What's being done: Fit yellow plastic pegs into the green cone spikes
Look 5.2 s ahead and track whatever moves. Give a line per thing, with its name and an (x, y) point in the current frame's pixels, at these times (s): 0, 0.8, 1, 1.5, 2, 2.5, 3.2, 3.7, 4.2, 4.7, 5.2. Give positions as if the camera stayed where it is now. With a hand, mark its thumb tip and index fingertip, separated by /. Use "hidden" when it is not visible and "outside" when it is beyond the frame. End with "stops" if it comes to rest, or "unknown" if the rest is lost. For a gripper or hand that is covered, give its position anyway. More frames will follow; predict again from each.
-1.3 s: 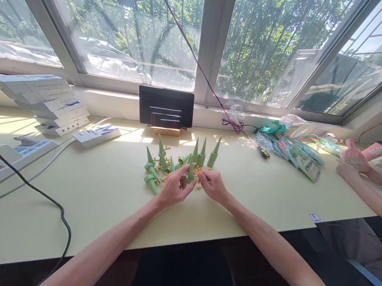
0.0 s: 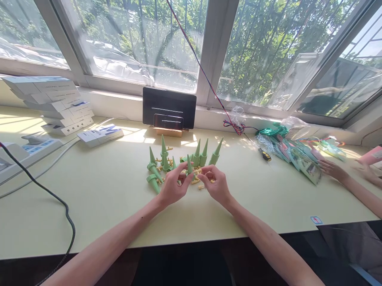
left hand: (193, 175)/(194, 166) (195, 179)/(197, 172) (195, 179)/(198, 173) (195, 178)/(197, 171) (193, 173)/(194, 164) (194, 175)/(193, 167) (194, 177)/(194, 168) (195, 179)/(198, 171) (192, 174)/(192, 166) stops
right hand: (199, 175)/(202, 173) (201, 173)/(207, 179) (201, 173)/(209, 181) (201, 171)/(206, 180) (198, 176)/(195, 171) (198, 176)/(198, 178) (198, 175)/(207, 186) (202, 172)/(207, 186) (200, 174)/(202, 181) stops

